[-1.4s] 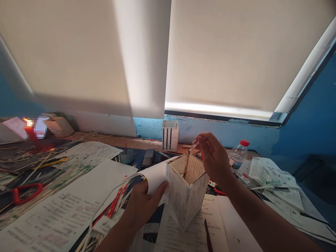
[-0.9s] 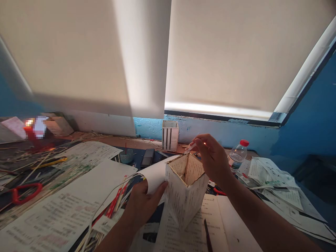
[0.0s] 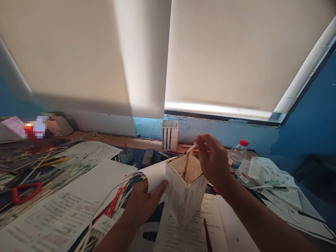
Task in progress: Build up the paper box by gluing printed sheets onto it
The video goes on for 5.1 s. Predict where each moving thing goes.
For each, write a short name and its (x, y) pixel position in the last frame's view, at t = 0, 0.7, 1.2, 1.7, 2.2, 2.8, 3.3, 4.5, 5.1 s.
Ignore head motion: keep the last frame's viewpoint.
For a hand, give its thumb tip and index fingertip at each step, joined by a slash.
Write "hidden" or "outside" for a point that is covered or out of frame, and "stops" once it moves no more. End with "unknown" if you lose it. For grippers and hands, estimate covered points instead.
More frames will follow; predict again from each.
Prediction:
white printed paper sheet: (156, 174) (156, 174) (156, 173) (138, 159) (166, 172) (209, 193) (219, 199) (221, 197) (217, 194)
translucent hot glue stick: (192, 147) (192, 146) (192, 147) (225, 139) hidden hidden hidden hidden hidden
left hand: (167, 182)/(165, 180) (167, 183)/(165, 184) (165, 183)/(164, 185) (149, 165)/(141, 182) unknown
right hand: (198, 142)/(194, 144) (198, 142)/(193, 144) (197, 142)/(195, 145) (238, 138)/(228, 135) (228, 146)/(219, 136) (232, 170)/(229, 162) (235, 171)/(232, 166) (238, 165)/(233, 168) (237, 165)/(232, 167)

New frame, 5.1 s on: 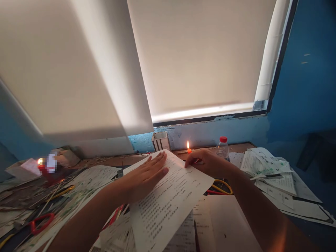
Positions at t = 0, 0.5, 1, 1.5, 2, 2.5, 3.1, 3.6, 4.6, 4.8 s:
white printed paper sheet: (167, 196) (168, 195) (169, 195) (169, 196) (170, 196) (172, 197) (175, 189) (171, 197) stops
left hand: (166, 174)/(167, 157) (172, 171)/(172, 158) (171, 174)/(170, 159) (167, 172)/(168, 158) (171, 171)/(171, 159) (171, 184)/(178, 160) (177, 199)/(183, 165) (175, 188)/(178, 161) (171, 182)/(168, 161) (169, 183)/(163, 162)
right hand: (190, 166)/(185, 170) (189, 167)/(185, 170) (189, 167)/(185, 170) (189, 168)/(185, 171) (189, 169)/(186, 172) (189, 171)/(185, 173) (185, 165)/(187, 170) (185, 185)/(178, 169) (172, 174)/(168, 165) (169, 181)/(169, 161)

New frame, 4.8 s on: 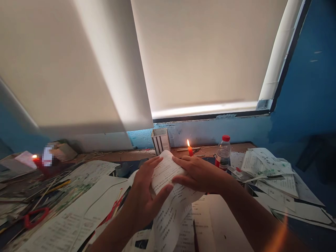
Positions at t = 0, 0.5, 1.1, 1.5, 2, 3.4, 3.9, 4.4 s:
white printed paper sheet: (172, 197) (171, 195) (170, 195) (169, 195) (169, 197) (157, 176) (154, 160) (147, 150)
large open box of printed paper: hidden hidden hidden hidden hidden (174, 199) (171, 192) (171, 192)
left hand: (170, 184)/(164, 160) (169, 182)/(151, 163) (169, 183)/(152, 166) (170, 183)/(153, 168) (164, 182)/(153, 164) (143, 177)/(149, 167) (143, 165)/(133, 185) (142, 166)/(141, 176)
right hand: (171, 182)/(170, 159) (173, 188)/(170, 159) (177, 199)/(169, 159) (175, 201)/(164, 167) (180, 201)/(170, 158) (180, 160)/(177, 156) (178, 155)/(186, 162) (175, 155)/(174, 152)

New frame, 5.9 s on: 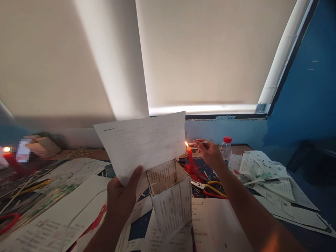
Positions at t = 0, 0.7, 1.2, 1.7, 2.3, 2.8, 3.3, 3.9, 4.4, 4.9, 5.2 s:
translucent hot glue stick: (196, 143) (196, 143) (196, 144) (197, 144) (197, 143) (197, 143) (197, 143) (197, 143) (202, 140) (194, 147) (190, 150)

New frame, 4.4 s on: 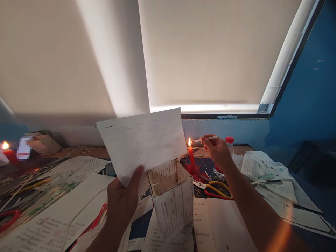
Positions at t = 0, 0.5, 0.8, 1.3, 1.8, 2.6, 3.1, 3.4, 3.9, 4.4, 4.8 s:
translucent hot glue stick: (205, 139) (198, 147) (194, 150) (193, 151) (193, 152) (194, 155) (194, 152) (195, 154) (199, 162) (195, 155) (197, 159)
right hand: (202, 137)/(201, 140) (193, 147)/(192, 151) (188, 151)/(188, 155) (186, 152)/(185, 154) (189, 153)/(188, 156) (189, 155)/(189, 159) (191, 153)/(190, 157) (190, 156)/(191, 162) (195, 164)/(196, 171) (192, 156)/(191, 161) (193, 160)/(194, 166)

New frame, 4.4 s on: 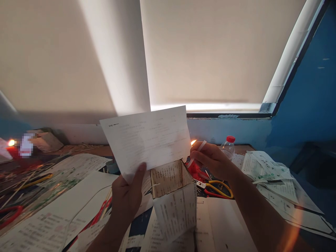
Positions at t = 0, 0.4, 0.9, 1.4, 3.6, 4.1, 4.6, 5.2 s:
white printed paper sheet: (149, 141) (149, 140) (150, 141) (150, 140) (143, 142) (143, 142) (142, 140) (140, 143)
translucent hot glue stick: (196, 154) (199, 157) (206, 165) (199, 150) (197, 164) (200, 159) (199, 156) (150, 170)
large open box of printed paper: (174, 199) (174, 201) (176, 200) (174, 201) (162, 206) (162, 206) (164, 205) (156, 216)
left hand: (146, 162)/(144, 165) (146, 163)/(144, 161) (147, 162)/(146, 163) (145, 163)/(145, 163) (140, 162)/(138, 162) (139, 162)/(136, 162) (138, 162)/(135, 162) (126, 170)/(135, 167)
right hand: (193, 154)/(193, 160) (195, 159)/(195, 164) (204, 166)/(205, 174) (193, 154)/(190, 156) (198, 167)/(190, 168) (200, 162)/(190, 163) (205, 151)/(195, 157) (141, 180)/(138, 178)

